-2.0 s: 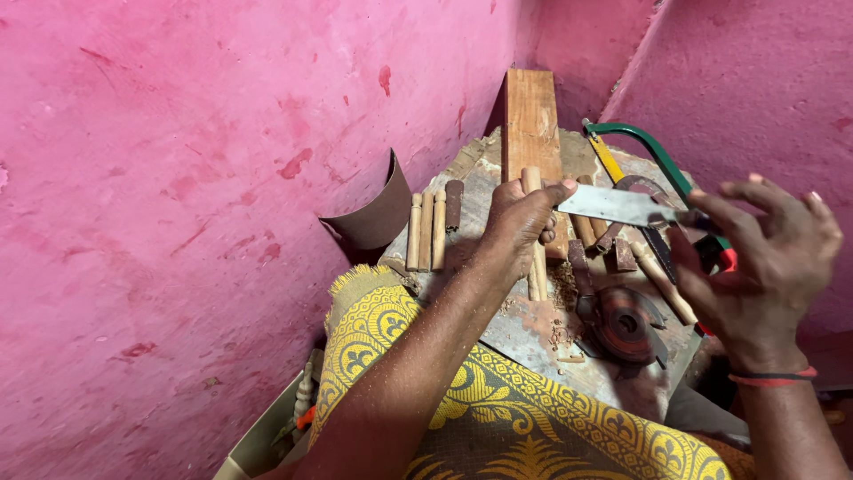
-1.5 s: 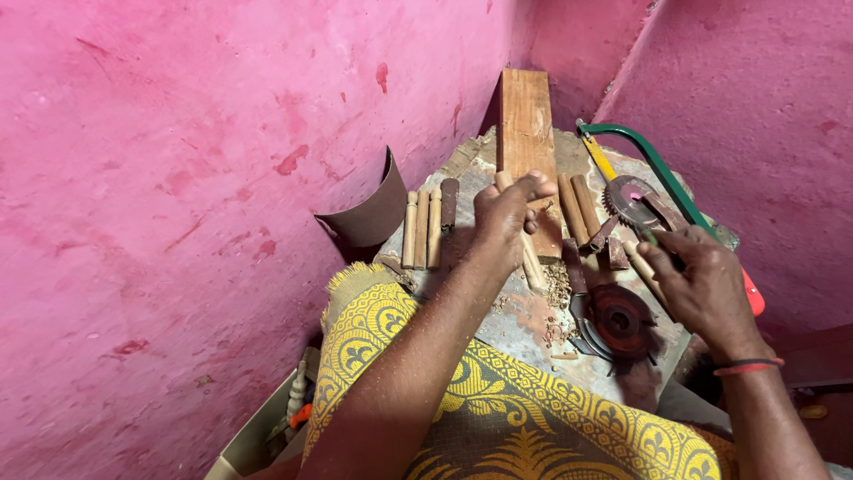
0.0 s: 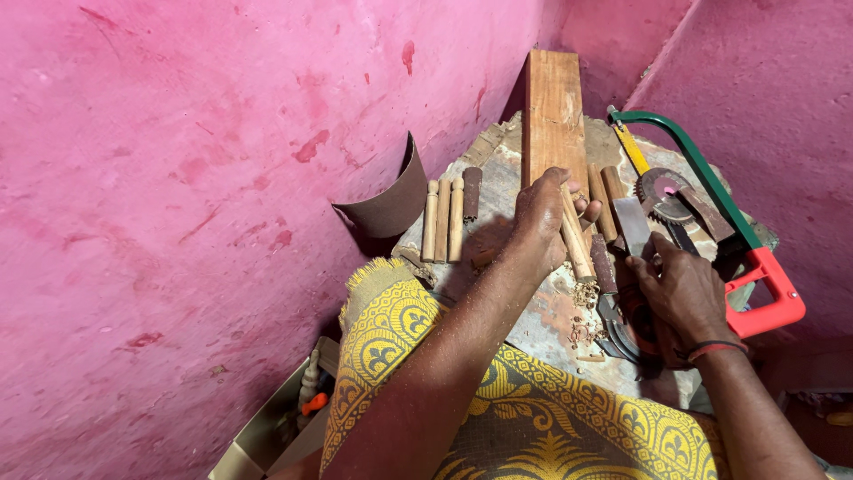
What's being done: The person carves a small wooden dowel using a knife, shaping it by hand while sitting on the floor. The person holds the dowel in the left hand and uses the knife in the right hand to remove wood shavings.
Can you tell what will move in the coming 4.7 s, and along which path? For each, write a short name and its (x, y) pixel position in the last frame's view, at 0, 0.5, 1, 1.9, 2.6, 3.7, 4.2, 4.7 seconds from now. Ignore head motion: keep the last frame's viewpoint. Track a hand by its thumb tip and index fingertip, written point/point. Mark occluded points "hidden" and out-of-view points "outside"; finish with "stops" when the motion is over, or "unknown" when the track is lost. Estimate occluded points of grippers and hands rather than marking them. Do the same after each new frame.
light wooden dowel: (574, 233) (580, 232) (583, 239) (580, 245) (592, 230) (732, 168) (780, 184) (729, 196)
broad-bladed carving knife: (644, 249) (703, 239) (697, 242) (692, 241) (696, 234) stops
left hand: (564, 169)/(574, 184) (572, 172)/(585, 185) (575, 176)/(589, 190) (575, 185)/(586, 196) (595, 178)/(594, 178) (649, 201)/(661, 209) (544, 432)/(532, 421) (447, 446)/(430, 445)
right hand: (630, 260)/(651, 255) (677, 250)/(707, 251) (679, 250)/(700, 256) (679, 245)/(700, 238) (619, 251)/(607, 234) (700, 214)/(690, 213) (769, 218)/(753, 219) (722, 227)/(708, 232)

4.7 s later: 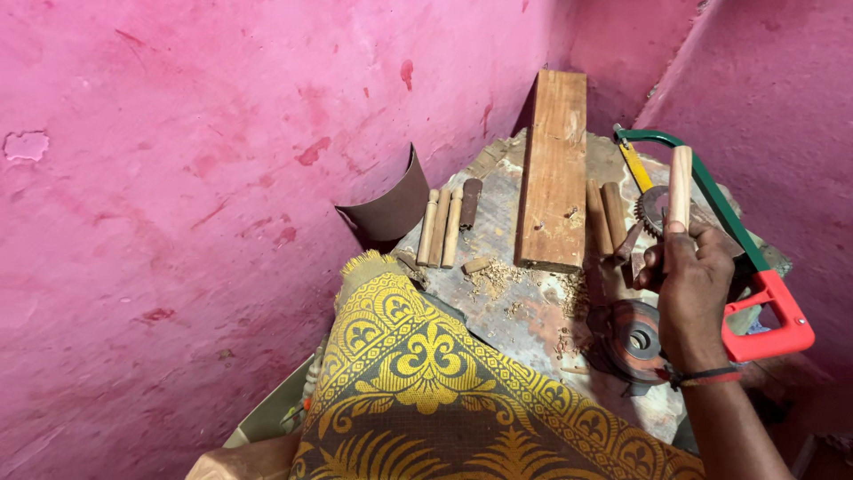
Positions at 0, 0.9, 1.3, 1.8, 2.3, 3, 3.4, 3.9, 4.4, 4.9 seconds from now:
light wooden dowel: (680, 196) (641, 195) (649, 199) (659, 201) (629, 185) (508, 155) (523, 161) (561, 190) (591, 225) (598, 238)
small brown sandpaper strip: (585, 272) (585, 272) (585, 272) (585, 272) (585, 272) (585, 272) (585, 254) (628, 250) (591, 218) (622, 207)
left hand: (416, 434)/(402, 434) (413, 421)/(397, 424) (408, 403)/(388, 408) (338, 409)/(318, 419) (593, 201)/(582, 200) (495, 122)/(537, 140) (517, 128)/(547, 141) (554, 162)/(576, 142) (594, 189)/(618, 179) (603, 199)/(630, 192)
right hand: (674, 226)/(663, 232) (643, 226)/(637, 229) (650, 230)/(644, 235) (653, 234)/(647, 236) (640, 222)/(628, 220) (626, 248)/(630, 241) (575, 276)/(587, 267) (638, 258)/(622, 244) (603, 244)/(606, 213) (621, 230)/(622, 206)

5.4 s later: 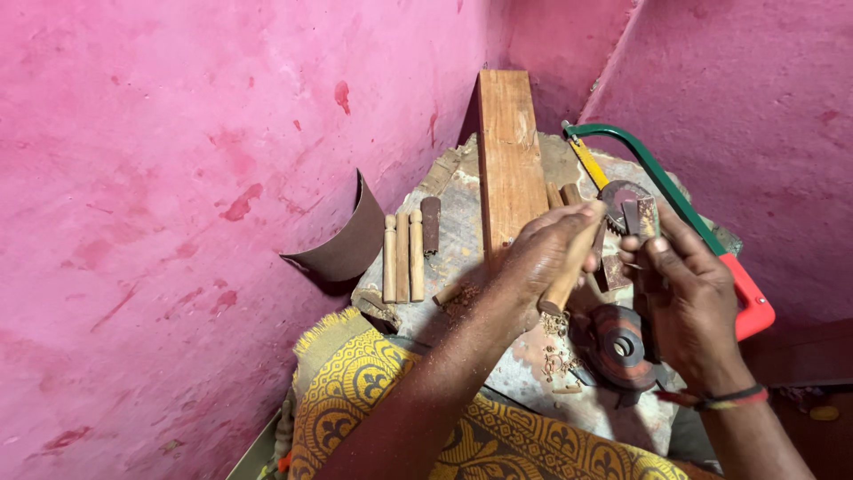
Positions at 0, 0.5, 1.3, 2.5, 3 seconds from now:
light wooden dowel: (572, 259) (563, 264) (549, 245) (572, 264) (575, 265)
small brown sandpaper strip: (648, 221) (632, 237) (601, 261) (592, 252) (597, 250)
left hand: (584, 214)/(594, 207) (606, 250)/(577, 221) (597, 236)/(558, 183) (582, 219)/(597, 216) (585, 220)/(600, 217)
right hand: (656, 239)/(652, 204) (633, 250)/(663, 194) (617, 262)/(604, 255) (598, 264)/(594, 260) (609, 253)/(606, 241)

